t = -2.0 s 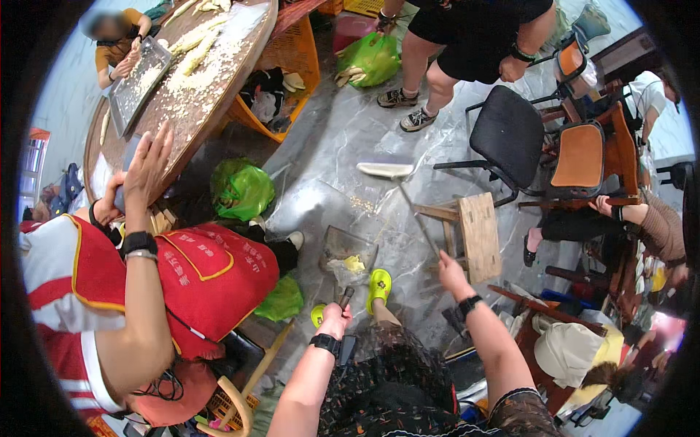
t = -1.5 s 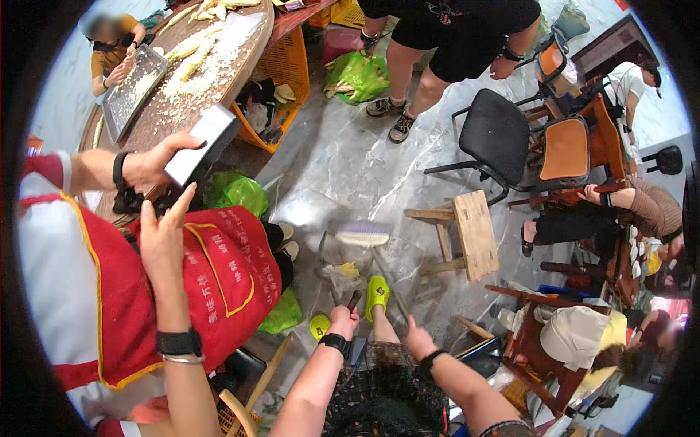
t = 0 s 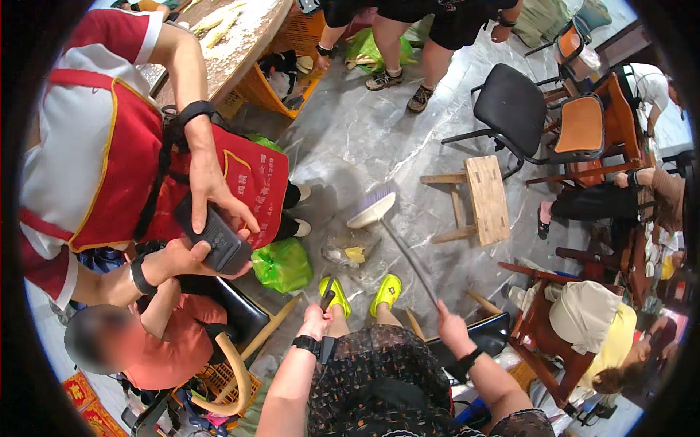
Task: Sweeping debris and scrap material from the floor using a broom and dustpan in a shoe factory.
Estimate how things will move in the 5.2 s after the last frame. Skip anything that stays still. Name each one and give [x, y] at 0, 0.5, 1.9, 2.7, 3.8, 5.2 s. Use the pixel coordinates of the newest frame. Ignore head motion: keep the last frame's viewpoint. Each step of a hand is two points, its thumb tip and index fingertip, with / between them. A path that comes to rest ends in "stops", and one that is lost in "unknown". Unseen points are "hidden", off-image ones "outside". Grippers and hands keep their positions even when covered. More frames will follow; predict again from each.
long-handled broom with white head: [371, 210] [354, 229] [345, 269] [374, 335] [376, 200] [360, 239]
translucent gray long-handled dustpan: [347, 245] [341, 252] [336, 275] [335, 287] [350, 298] [364, 245]
left hand: [319, 305]/[324, 305] [314, 314]/[318, 313] [306, 331]/[310, 329] [290, 311]/[294, 310] [323, 367]/[328, 365] [362, 313]/[365, 310]
right hand: [441, 316]/[442, 301] [391, 333]/[396, 316] [409, 365]/[411, 350] [372, 392]/[373, 401] [434, 292]/[432, 283] [439, 340]/[438, 326]

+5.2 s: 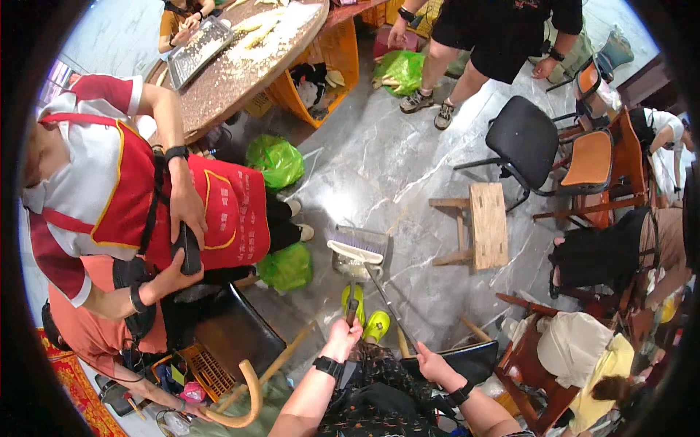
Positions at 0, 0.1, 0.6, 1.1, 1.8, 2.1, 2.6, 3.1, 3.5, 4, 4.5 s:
long-handled broom with white head: [355, 249] [354, 225] [340, 122] [348, 61] [317, 89] [331, 108] [305, 106] [334, 83] [334, 139] [307, 177] [270, 216]
translucent gray long-handled dustpan: [359, 255] [357, 232] [339, 147] [342, 127] [341, 133] [336, 146] [334, 150] [330, 157] [329, 155] [309, 184] [300, 239]
left hand: [348, 319]/[351, 316] [346, 296]/[348, 295] [334, 189]/[339, 186] [328, 172]/[331, 168] [341, 188]/[343, 186] [342, 201]/[345, 198] [341, 212]/[344, 210] [340, 215]/[342, 212] [340, 209]/[342, 206] [348, 237]/[350, 234] [352, 265]/[352, 262]
right hand: [418, 356]/[420, 343] [418, 336]/[420, 322] [411, 196]/[412, 189] [387, 101]/[388, 97] [391, 114]/[385, 108] [420, 117]/[412, 113] [393, 118]/[381, 108] [413, 96]/[410, 96] [416, 179]/[410, 166] [405, 163]/[396, 158] [360, 161]/[352, 160]

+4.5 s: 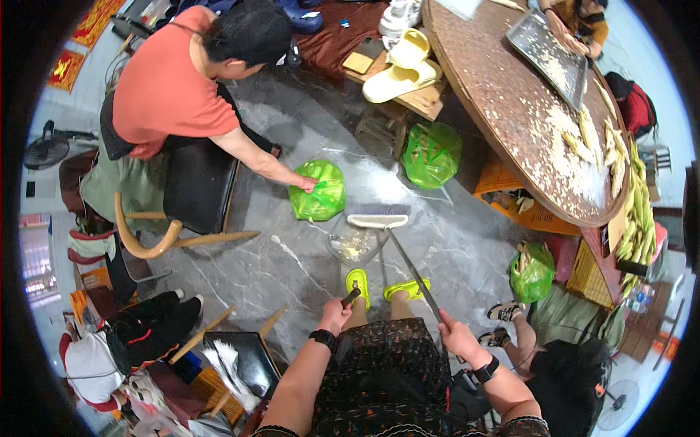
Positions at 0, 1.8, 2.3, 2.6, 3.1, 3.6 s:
long-handled broom with white head: [378, 219] [223, 61] [232, 66] [231, 104] [278, 154] [259, 160]
translucent gray long-handled dustpan: [357, 238] [290, 197] [289, 227] [298, 229] [292, 215] [300, 233]
left hand: [340, 301]/[343, 301] [308, 272]/[312, 267] [320, 305]/[326, 305] [325, 310]/[336, 307] [327, 294]/[326, 297] [334, 306]/[334, 305]
right hand: [443, 325]/[444, 311] [263, 61]/[264, 62] [264, 83]/[265, 85] [293, 124]/[292, 114] [381, 176]/[374, 161] [354, 134]/[338, 129]

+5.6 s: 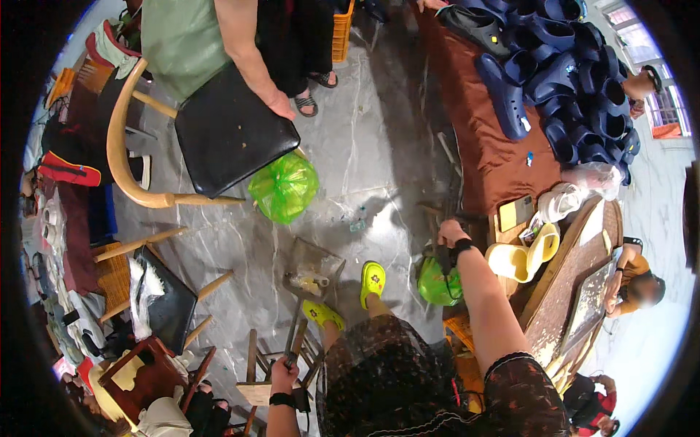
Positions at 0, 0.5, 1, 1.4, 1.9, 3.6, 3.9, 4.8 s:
long-handled broom with white head: [450, 155] [377, 178] [375, 197] [349, 157] [333, 248] [368, 266] [338, 315] [324, 289]
translucent gray long-handled dustpan: [313, 270] [300, 282] [313, 275] [302, 280] [309, 308] [344, 334] [331, 330] [331, 339]
left hand: [285, 357]/[287, 359] [288, 363]/[289, 363] [285, 362]/[287, 364] [302, 367]/[302, 366] [327, 382]/[329, 385] [355, 367]/[357, 367] [347, 371]/[348, 369] [348, 385]/[349, 383]
right hand: [443, 245]/[442, 242] [425, 287]/[424, 281] [379, 310]/[381, 301] [412, 264]/[416, 249] [437, 322]/[434, 301] [428, 344]/[428, 334] [404, 394]/[401, 389] [406, 352]/[404, 338]

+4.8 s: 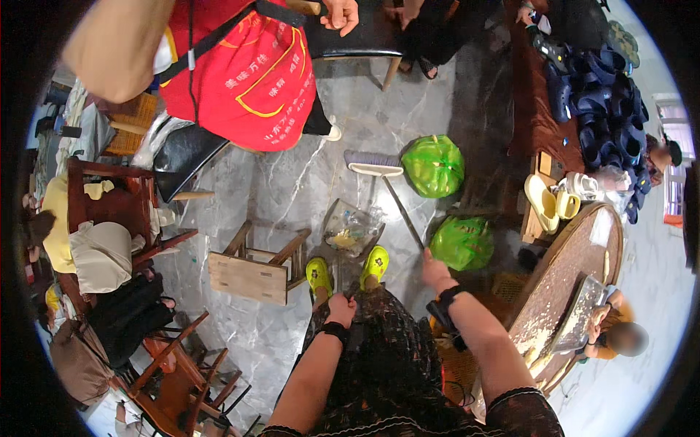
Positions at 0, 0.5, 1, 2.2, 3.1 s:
long-handled broom with white head: [375, 167] [357, 243] [348, 246] [175, 309] [123, 362]
translucent gray long-handled dustpan: [352, 229] [354, 233] [347, 233] [171, 287] [123, 357]
left hand: [345, 293]/[347, 292] [348, 299]/[348, 299] [355, 305]/[355, 304] [253, 354]/[258, 352] [185, 393]/[182, 390]
right hand: [427, 265]/[428, 250] [380, 360]/[386, 339] [432, 336]/[431, 318] [409, 338]/[367, 299] [153, 330]/[141, 301]

